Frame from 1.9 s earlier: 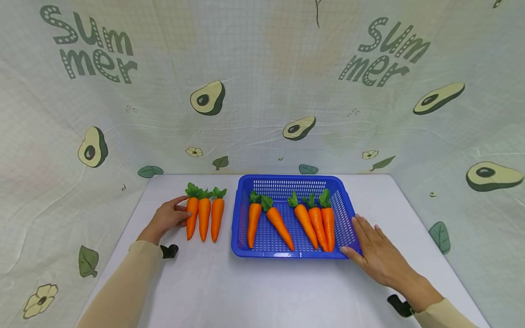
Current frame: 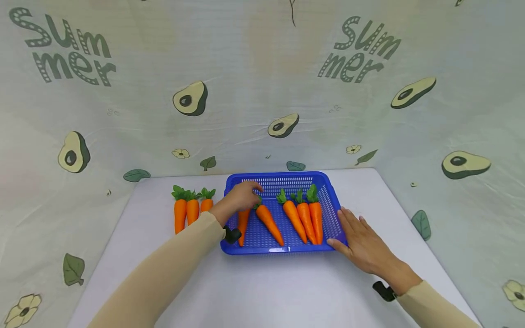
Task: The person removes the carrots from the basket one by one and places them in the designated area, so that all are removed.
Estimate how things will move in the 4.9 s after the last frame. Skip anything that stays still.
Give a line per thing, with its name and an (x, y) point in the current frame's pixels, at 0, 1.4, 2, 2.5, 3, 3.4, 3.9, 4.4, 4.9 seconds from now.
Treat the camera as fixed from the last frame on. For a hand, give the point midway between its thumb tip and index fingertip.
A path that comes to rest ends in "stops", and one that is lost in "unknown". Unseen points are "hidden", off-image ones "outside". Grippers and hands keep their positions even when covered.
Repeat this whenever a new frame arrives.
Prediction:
orange toy carrot: (267, 220) (280, 223) (284, 239) (286, 241) (284, 228) (277, 212) (265, 198) (245, 193) (233, 190)
left hand: (262, 198) (286, 209) (289, 238) (292, 241) (294, 224) (284, 204) (266, 185) (245, 180) (233, 177)

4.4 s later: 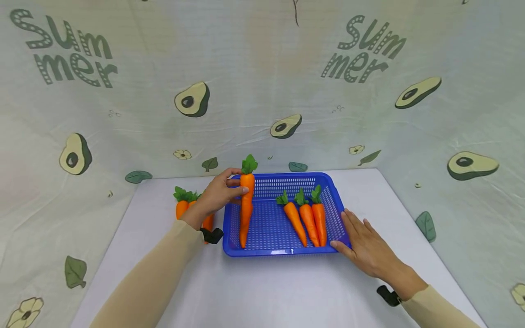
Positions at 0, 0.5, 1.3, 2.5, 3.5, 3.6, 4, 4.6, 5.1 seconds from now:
orange toy carrot: (247, 194) (236, 192) (191, 197) (164, 218) stops
left hand: (248, 181) (235, 178) (188, 184) (161, 208) stops

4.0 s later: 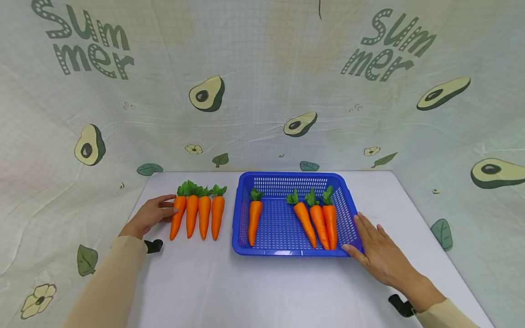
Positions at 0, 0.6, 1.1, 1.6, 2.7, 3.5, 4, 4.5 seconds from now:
left hand: (174, 203) (172, 206) (171, 202) (168, 191) (302, 191) (299, 207) (308, 214) (313, 219)

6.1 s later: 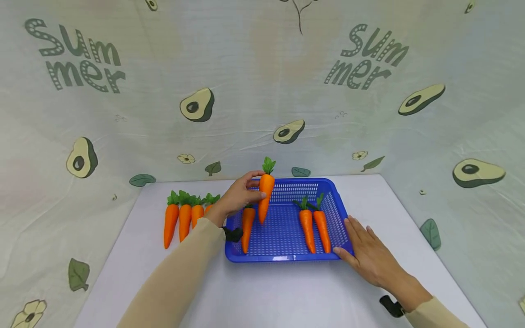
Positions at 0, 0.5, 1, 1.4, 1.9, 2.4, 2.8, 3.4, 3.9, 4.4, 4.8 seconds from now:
orange toy carrot: (265, 194) (237, 194) (201, 216) (190, 244) (192, 263) (192, 265) (192, 265) (192, 264) (198, 251) stops
left hand: (267, 185) (238, 184) (203, 205) (192, 234) (195, 252) (197, 255) (199, 255) (195, 253) (194, 221) (271, 196) (306, 196)

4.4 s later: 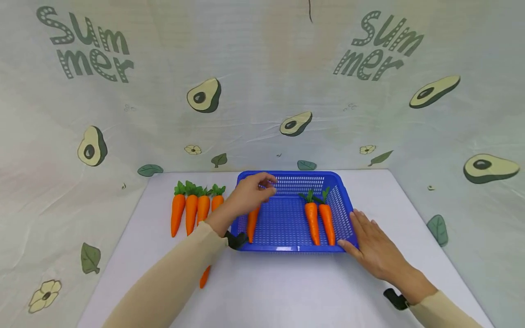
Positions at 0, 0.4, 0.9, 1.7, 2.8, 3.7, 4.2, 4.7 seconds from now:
orange toy carrot: (312, 220) (312, 220) (312, 220) (315, 221) (310, 209) (284, 193) (256, 188) (230, 193)
left hand: (278, 188) (313, 189) (312, 204) (315, 211) (319, 201) (288, 180) (258, 176) (227, 181)

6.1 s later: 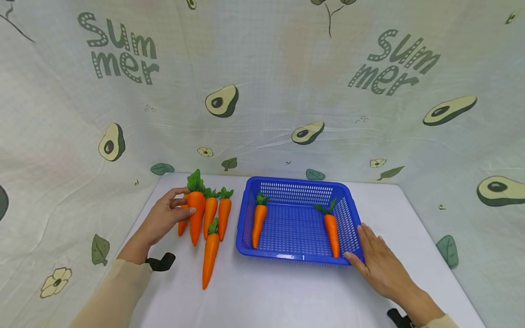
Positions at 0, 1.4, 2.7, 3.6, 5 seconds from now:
orange toy carrot: (196, 213) (193, 254) stops
left hand: (191, 202) (192, 245) (220, 202) (328, 212) (344, 225)

